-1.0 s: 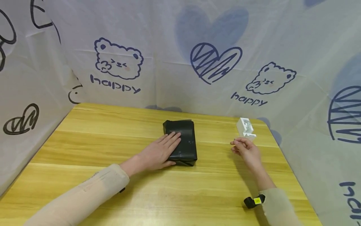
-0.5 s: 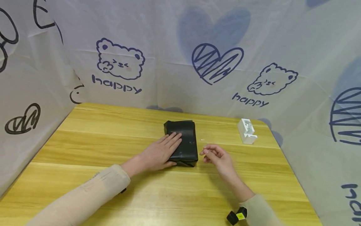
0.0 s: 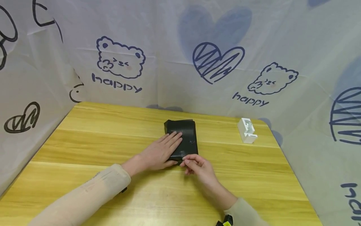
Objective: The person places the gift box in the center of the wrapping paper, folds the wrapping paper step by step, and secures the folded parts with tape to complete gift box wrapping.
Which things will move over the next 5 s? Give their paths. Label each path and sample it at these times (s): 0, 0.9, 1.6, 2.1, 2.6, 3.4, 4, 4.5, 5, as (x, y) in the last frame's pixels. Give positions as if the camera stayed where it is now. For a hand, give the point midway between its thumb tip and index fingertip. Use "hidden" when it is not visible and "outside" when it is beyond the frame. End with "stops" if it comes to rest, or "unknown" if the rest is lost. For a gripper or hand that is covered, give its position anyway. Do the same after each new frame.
right hand: (183, 157) (181, 163) (182, 163) (189, 159) (182, 150) (182, 150) (182, 148) (182, 146) (192, 133)

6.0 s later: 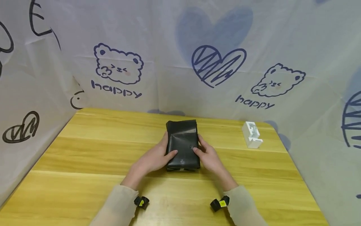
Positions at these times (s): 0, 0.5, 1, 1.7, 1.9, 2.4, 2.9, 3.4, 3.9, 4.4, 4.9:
gift box in black wrapping paper: (183, 145) (185, 137) (184, 142) stops
left hand: (172, 137) (172, 130) (168, 129) (169, 129) (170, 127) (182, 146) (182, 149) stops
right hand: (194, 138) (198, 133) (198, 134) (197, 133) (198, 132) (198, 131) (198, 137) (188, 147) (187, 145) (186, 145) (199, 131)

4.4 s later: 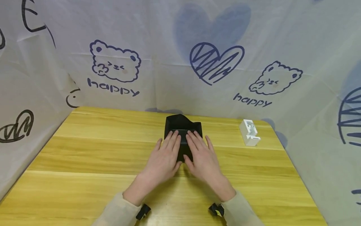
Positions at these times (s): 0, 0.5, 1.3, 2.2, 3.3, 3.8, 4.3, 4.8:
right hand: (184, 143) (197, 129) (196, 123) (197, 115) (195, 127) stops

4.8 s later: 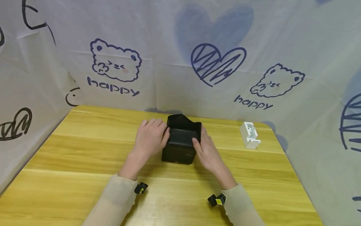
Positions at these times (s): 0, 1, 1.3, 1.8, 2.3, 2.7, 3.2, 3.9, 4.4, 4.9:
left hand: (166, 128) (167, 128) (165, 133) (165, 135) (165, 135) (165, 135) (165, 135) (186, 140) (186, 141) (187, 145)
right hand: (195, 130) (195, 129) (194, 129) (196, 128) (196, 131) (193, 133) (189, 138) (189, 139) (192, 139) (195, 140)

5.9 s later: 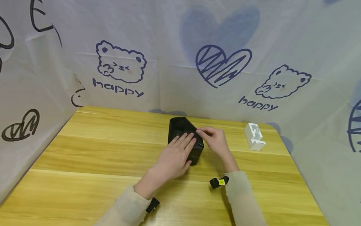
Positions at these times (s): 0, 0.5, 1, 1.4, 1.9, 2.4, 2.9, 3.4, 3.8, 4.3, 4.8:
right hand: (195, 129) (191, 125) (188, 122) (184, 119) (184, 118) (198, 131) (196, 140) stops

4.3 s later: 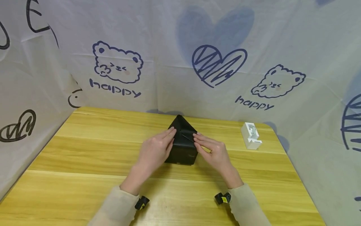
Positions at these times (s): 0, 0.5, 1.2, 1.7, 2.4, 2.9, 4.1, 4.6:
left hand: (175, 134) (178, 139) (181, 143) (181, 144) (171, 138) (171, 141) (173, 125) (175, 126)
right hand: (192, 140) (192, 140) (192, 138) (182, 142) (182, 143) (181, 142) (179, 144) (179, 144)

